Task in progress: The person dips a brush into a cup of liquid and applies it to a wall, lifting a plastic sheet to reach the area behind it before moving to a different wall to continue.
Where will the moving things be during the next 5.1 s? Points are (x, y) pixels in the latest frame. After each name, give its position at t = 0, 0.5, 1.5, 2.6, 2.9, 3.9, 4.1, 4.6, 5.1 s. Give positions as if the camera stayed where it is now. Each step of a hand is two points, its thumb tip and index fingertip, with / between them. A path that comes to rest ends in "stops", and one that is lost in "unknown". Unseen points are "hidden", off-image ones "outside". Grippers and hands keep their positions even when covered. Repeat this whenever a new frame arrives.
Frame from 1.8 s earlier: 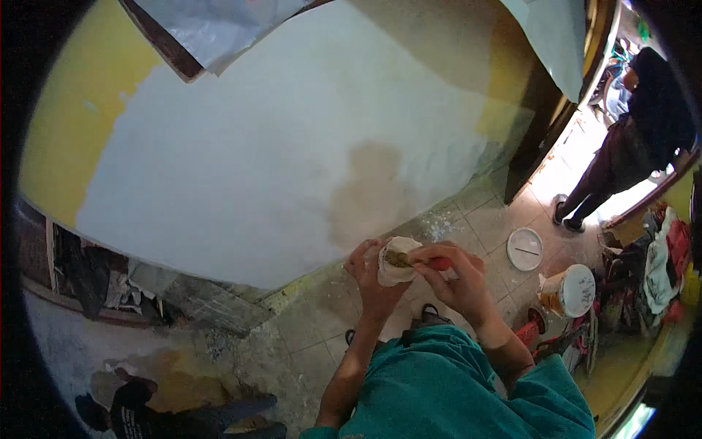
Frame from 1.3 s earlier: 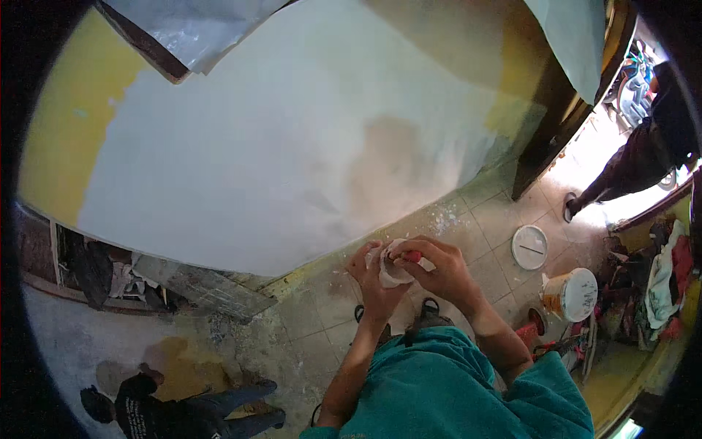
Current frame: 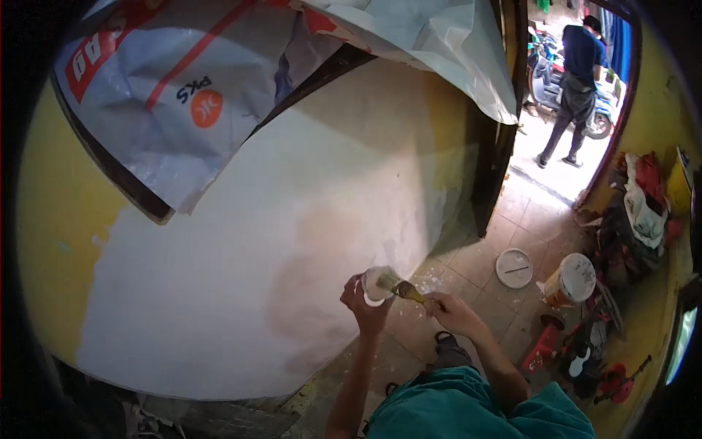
white plastic paint cup: (377, 285) (358, 195) (365, 287) (367, 298) (372, 302) (369, 305) (371, 304) (369, 311) (376, 312)
paintbrush: (408, 291) (387, 137) hidden (384, 139) (378, 141) (358, 145) (361, 149) (367, 157) (384, 214)
left hand: (392, 290)/(368, 273) (377, 197)/(348, 192) (381, 282)/(350, 282) (381, 295)/(352, 296) (388, 297)/(357, 299) (387, 298)/(357, 302) (388, 299)/(358, 303) (384, 306)/(356, 308) (392, 308)/(363, 310)
right hand: (427, 304)/(427, 298) (404, 147)/(402, 141) (386, 124)/(386, 115) (390, 140)/(391, 132) (386, 127)/(387, 116) (370, 143)/(374, 143) (367, 102)/(363, 92) (376, 158)/(381, 160) (390, 212)/(383, 211)

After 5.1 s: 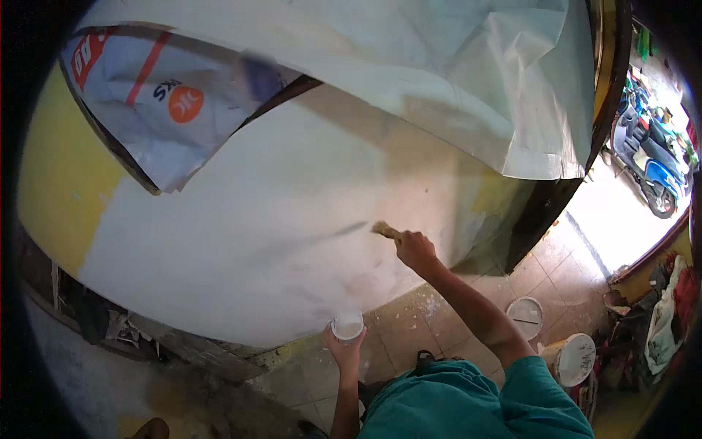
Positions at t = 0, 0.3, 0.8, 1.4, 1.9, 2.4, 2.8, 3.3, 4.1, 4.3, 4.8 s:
white plastic paint cup: (348, 325) (343, 329) (340, 332) (340, 333) (341, 341) (339, 335) (344, 333) (344, 333) (346, 326) (349, 322) (352, 326)
paintbrush: (391, 233) (402, 224) (419, 210) (426, 231) (433, 152) (441, 96) (436, 198) (431, 143) (417, 210) (418, 207) (422, 201)
right hand: (397, 234)/(392, 229) (385, 143)/(379, 129) (425, 215)/(427, 215) (432, 225)/(435, 226) (449, 166)/(447, 157) (456, 121)/(457, 112) (448, 194)/(450, 193) (443, 165)/(448, 155) (430, 216)/(424, 209) (424, 173)/(424, 168) (432, 206)/(431, 200)

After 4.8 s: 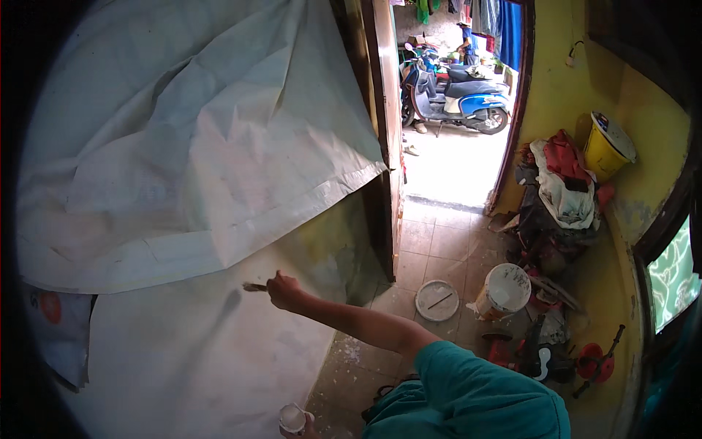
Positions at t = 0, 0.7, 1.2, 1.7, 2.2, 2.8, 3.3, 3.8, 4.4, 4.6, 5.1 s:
white plastic paint cup: (292, 418) (291, 418) (287, 421) (284, 432) (285, 417) stops
paintbrush: (259, 288) (259, 319) (250, 289) (245, 282) (240, 274) (252, 287) (277, 302) (243, 274) (249, 287) (251, 290) (254, 299)
right hand: (269, 286)/(266, 281) (271, 315)/(268, 311) (269, 295)/(258, 289) (251, 264)/(240, 253) (256, 279)/(248, 273) (265, 292)/(255, 283) (284, 303)/(280, 300) (249, 278)/(249, 274) (240, 254)/(238, 249) (263, 298)/(268, 296) (223, 259)/(219, 255)

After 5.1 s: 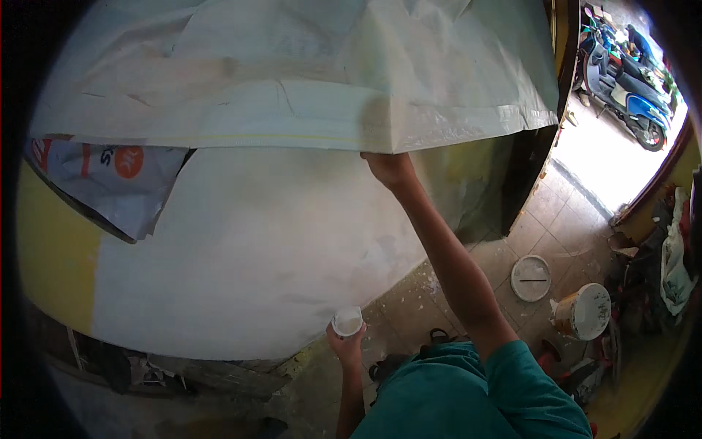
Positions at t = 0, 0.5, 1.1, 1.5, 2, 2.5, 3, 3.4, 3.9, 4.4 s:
white plastic paint cup: (347, 322) (342, 324) (345, 321) (347, 323) (354, 317) (350, 323) (364, 303) (366, 307) (364, 302) (364, 275)
paintbrush: (380, 193) (379, 202) (384, 213) (390, 203) (380, 209) (365, 186) (382, 294) (366, 302) (381, 291) (398, 225)
left hand: (364, 323)/(340, 315) (358, 324)/(333, 317) (362, 320)/(336, 312) (363, 322)/(339, 314) (374, 317)/(348, 307) (367, 324)/(343, 315) (379, 305)/(353, 291) (384, 305)/(360, 293) (380, 304)/(354, 291) (379, 278)/(348, 267)
right hand: (367, 143)/(363, 137) (381, 200)/(390, 206) (390, 213)/(396, 217) (396, 201)/(402, 207) (388, 209)/(395, 215) (376, 196)/(378, 199) (396, 288)/(401, 282) (378, 298)/(380, 295) (396, 284)/(402, 278) (409, 232)/(408, 234)

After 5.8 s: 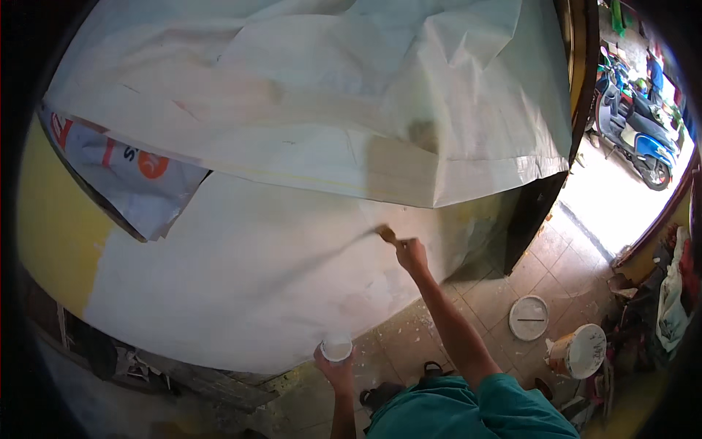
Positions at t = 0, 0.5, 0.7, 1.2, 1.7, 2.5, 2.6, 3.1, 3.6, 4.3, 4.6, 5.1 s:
paintbrush: (391, 238) (404, 275) (379, 235) (398, 261) (360, 203) (396, 239) (413, 269) (407, 210) (408, 216) (409, 224) (410, 227) (388, 180)
right hand: (396, 237)/(398, 245) (404, 269)/(410, 274) (389, 237)/(391, 243) (402, 258)/(404, 263) (375, 216)/(375, 219) (406, 247)/(406, 248) (418, 267)/(421, 270) (410, 213)/(411, 213) (422, 179)/(423, 180) (414, 167)/(420, 160) (415, 227)/(422, 231) (404, 190)/(406, 181)

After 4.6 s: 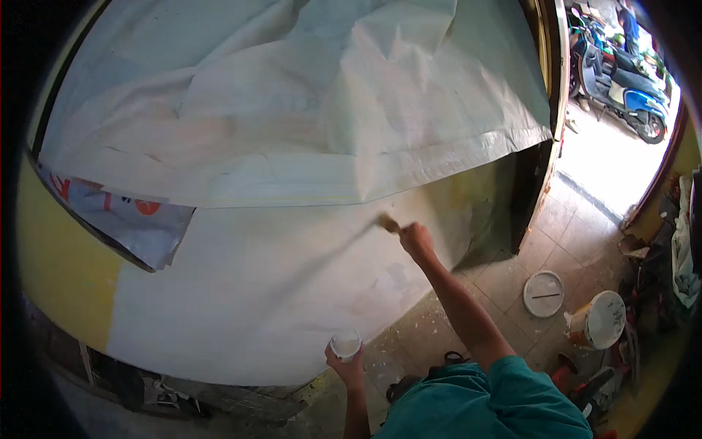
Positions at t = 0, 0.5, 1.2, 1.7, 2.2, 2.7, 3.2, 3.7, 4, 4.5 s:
white plastic paint cup: (346, 345) (340, 359) outside outside outside outside outside outside outside outside
paintbrush: (392, 226) (358, 186) (522, 371) (485, 403) (494, 417) (494, 422) outside outside stops
left hand: (360, 342)/(333, 337) (357, 356)/(332, 352) outside outside outside outside outside outside outside outside
right hand: (396, 225)/(405, 227) (374, 192)/(375, 183) (514, 373)/(517, 377) (484, 407)/(485, 409) (492, 421)/(494, 422) (493, 426)/(497, 428) outside outside outside outside

